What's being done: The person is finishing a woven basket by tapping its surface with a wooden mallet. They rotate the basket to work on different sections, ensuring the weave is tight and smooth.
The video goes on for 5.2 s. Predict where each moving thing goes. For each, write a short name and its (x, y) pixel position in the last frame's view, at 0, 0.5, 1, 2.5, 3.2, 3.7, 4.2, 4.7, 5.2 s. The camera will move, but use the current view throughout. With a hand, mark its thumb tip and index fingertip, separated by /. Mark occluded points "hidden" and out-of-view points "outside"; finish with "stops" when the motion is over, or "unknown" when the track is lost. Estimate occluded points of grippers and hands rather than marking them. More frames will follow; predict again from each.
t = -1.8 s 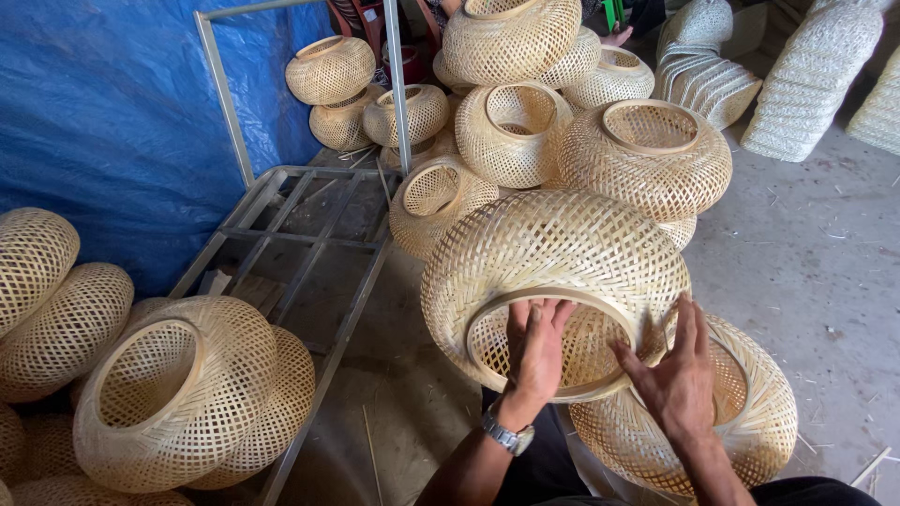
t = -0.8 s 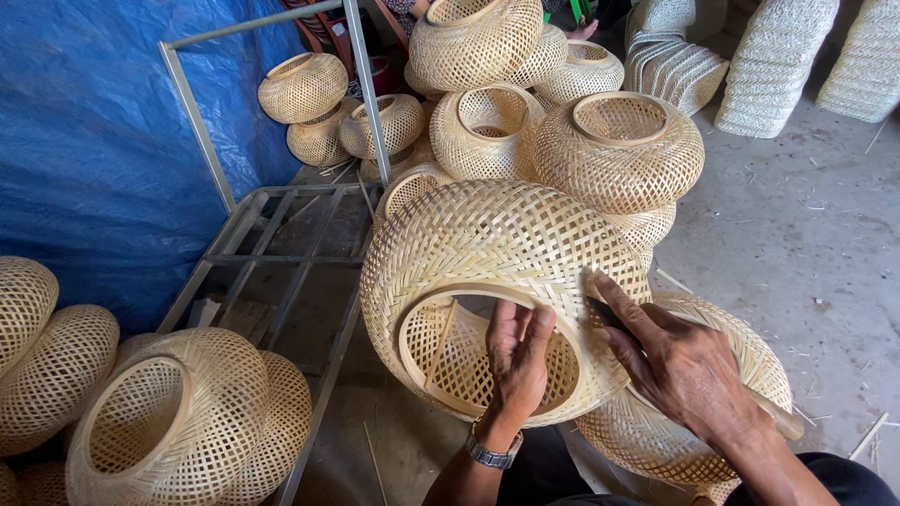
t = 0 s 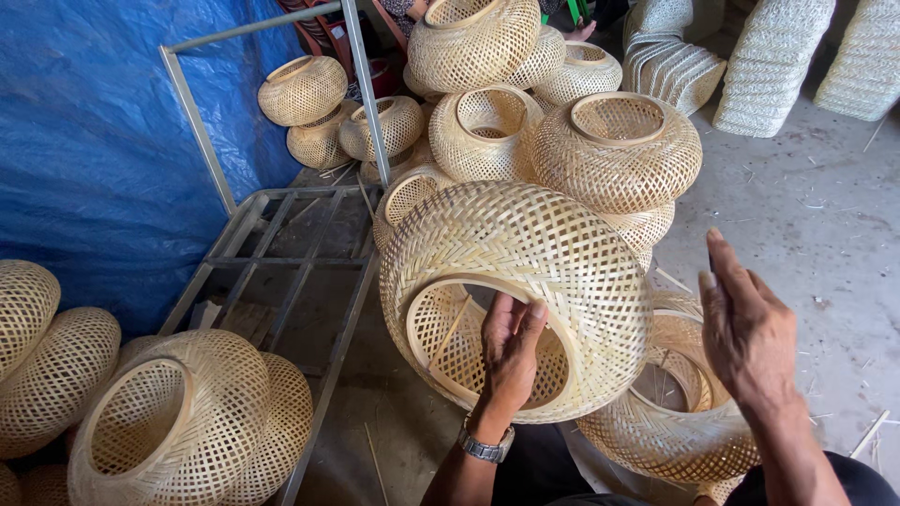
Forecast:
round woven bamboo basket: (515, 299) (510, 314) (499, 282) (567, 220) (591, 292) (633, 271) (630, 297) (573, 317) (556, 316)
knife with wooden handle: (675, 352) (687, 349) hidden (636, 418) (711, 399) (785, 381) (789, 415) (721, 421) (698, 425)
left hand: (539, 309)/(535, 274) (509, 292)/(501, 272) (515, 305)/(510, 287) (630, 320)/(599, 305) (418, 321)/(459, 285) (469, 295)/(493, 282) (473, 313)/(501, 300) (436, 334)/(462, 317) (513, 332)/(530, 310)
right hand: (704, 279)/(713, 238) (649, 336)/(661, 283) (643, 333)/(654, 292) (632, 349)/(598, 364) (727, 324)/(704, 317) (767, 352)/(767, 314) (762, 378)/(780, 324) (671, 370)/(699, 328) (646, 386)/(692, 334)

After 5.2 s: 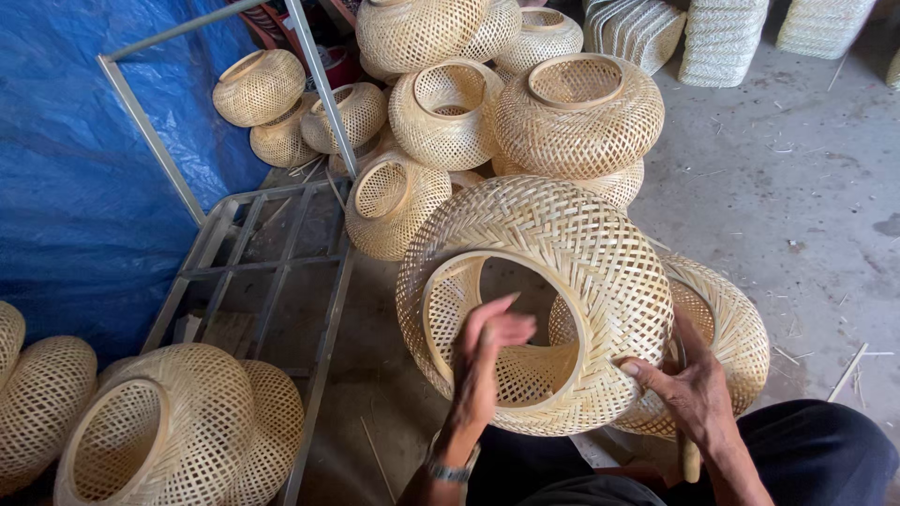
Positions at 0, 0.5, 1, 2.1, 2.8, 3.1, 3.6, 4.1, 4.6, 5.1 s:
round woven bamboo basket: (534, 304) (525, 302) (519, 302) (520, 308) (538, 317) (520, 289) (501, 277) (488, 282) stops
knife with wooden handle: (685, 401) (701, 384) (722, 363) (715, 423) (717, 377) (726, 435) (692, 421) (658, 408) (625, 395) (610, 410)
left hand: (487, 328)/(504, 302) (564, 308)/(571, 287) (577, 311)/(581, 290) (569, 319)/(575, 301) (482, 260)/(510, 246) (514, 256)/(520, 238) (512, 266)/(519, 249) (524, 275)/(532, 266) (519, 281)/(528, 276) (523, 285)/(523, 272)
right hand: (629, 366)/(673, 307) (692, 336)/(696, 286) (617, 339)/(609, 279) (641, 382)/(607, 333) (653, 341)/(673, 280) (683, 341)/(680, 303) (663, 343)/(655, 296) (604, 339)/(615, 286) (579, 369)/(576, 309) (573, 379)/(577, 301)

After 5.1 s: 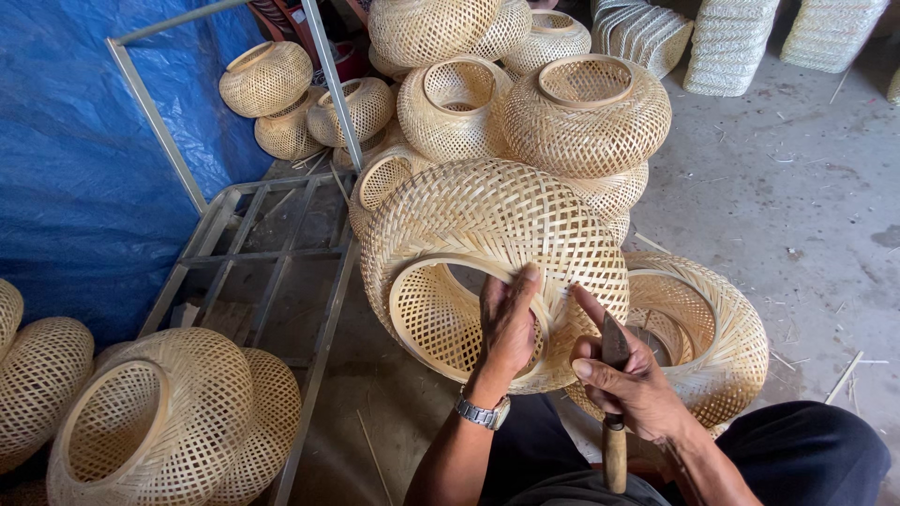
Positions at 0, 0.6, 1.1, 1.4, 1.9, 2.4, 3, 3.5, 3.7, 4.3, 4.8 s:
round woven bamboo basket: (494, 275) (495, 277) (497, 279) (502, 277) (497, 279) (491, 280) (494, 283) (492, 284) (496, 283) (508, 291) (514, 291)
knife with wooden handle: (615, 401) (604, 404) (642, 390) (658, 370) (648, 359) (694, 371) (672, 382) (713, 288) (706, 305) (683, 352) (685, 365)
left hand: (530, 276)/(530, 265) (538, 282)/(532, 263) (546, 302)/(518, 262) (552, 310)/(527, 264) (559, 307)/(537, 269) (553, 305)/(525, 267) (553, 313)/(529, 273) (552, 311)/(524, 273) (542, 304)/(529, 288) (558, 319)/(543, 302) (559, 308)/(526, 283)
right hand: (578, 369)/(582, 294) (561, 385)/(573, 298) (599, 354)/(594, 309) (581, 344)/(592, 283) (580, 341)/(577, 283) (625, 338)/(623, 286) (578, 340)/(564, 293) (685, 269)/(711, 232) (688, 272)/(695, 250) (604, 334)/(634, 246) (605, 341)/(637, 256)

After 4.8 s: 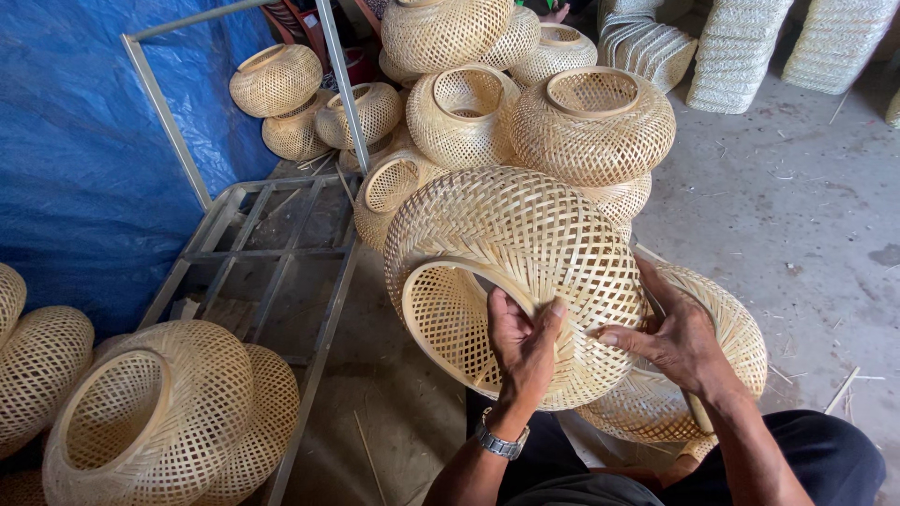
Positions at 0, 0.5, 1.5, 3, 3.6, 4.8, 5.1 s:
round woven bamboo basket: (515, 287) (518, 286) (517, 290) (522, 306) (560, 308) (541, 291) (519, 275)
knife with wooden handle: (679, 363) (683, 371) (671, 388) hidden (715, 296) (719, 320) (684, 367)
left hand: (559, 304)/(527, 280) (563, 315)/(524, 275) (552, 330)/(534, 314) (551, 337)/(522, 310) (585, 340)/(572, 311) (577, 335)/(560, 306) (566, 331)/(550, 303)
right hand: (602, 337)/(636, 257) (607, 336)/(639, 256) (587, 359)/(643, 276) (616, 373)/(655, 307) (653, 326)/(608, 306) (650, 323)/(616, 297) (622, 327)/(642, 256)

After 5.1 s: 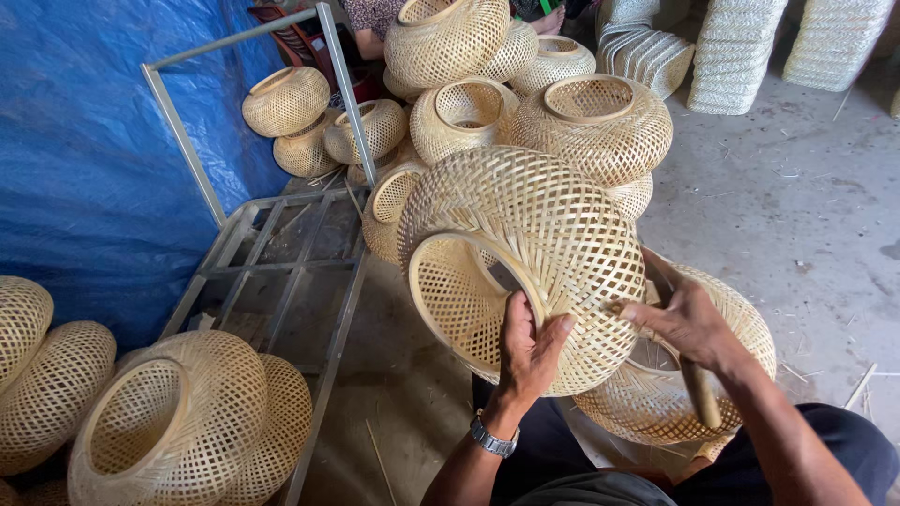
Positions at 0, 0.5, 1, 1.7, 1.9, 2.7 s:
round woven bamboo basket: (522, 270) (520, 281) (518, 283) (519, 287) (523, 292) (519, 260)
knife with wooden handle: (685, 351) (674, 356) (674, 366) (669, 383) (674, 383) (690, 381)
left hand: (568, 320)/(552, 294) (556, 312)/(553, 314) (540, 318)/(477, 286) (535, 325)/(491, 302) (534, 329)/(490, 309) (508, 240)/(511, 225)
right hand: (623, 315)/(640, 248) (613, 329)/(638, 257) (609, 336)/(642, 273) (595, 359)/(633, 273) (603, 358)/(642, 283) (643, 335)/(652, 301)

